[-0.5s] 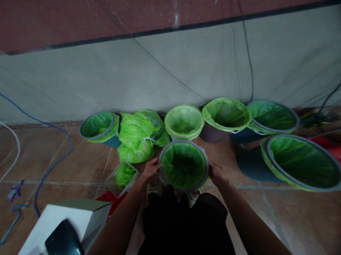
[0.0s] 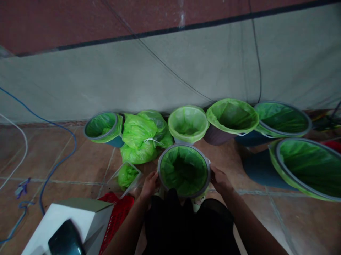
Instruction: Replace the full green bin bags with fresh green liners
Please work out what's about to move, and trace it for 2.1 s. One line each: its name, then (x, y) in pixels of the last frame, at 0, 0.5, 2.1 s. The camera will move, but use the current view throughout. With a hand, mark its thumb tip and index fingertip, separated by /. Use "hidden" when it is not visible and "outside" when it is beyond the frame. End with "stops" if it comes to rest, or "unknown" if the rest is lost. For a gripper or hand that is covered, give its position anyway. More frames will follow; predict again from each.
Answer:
left hand: (159, 171)/(160, 173) (159, 169)/(160, 170) (171, 151)/(171, 152)

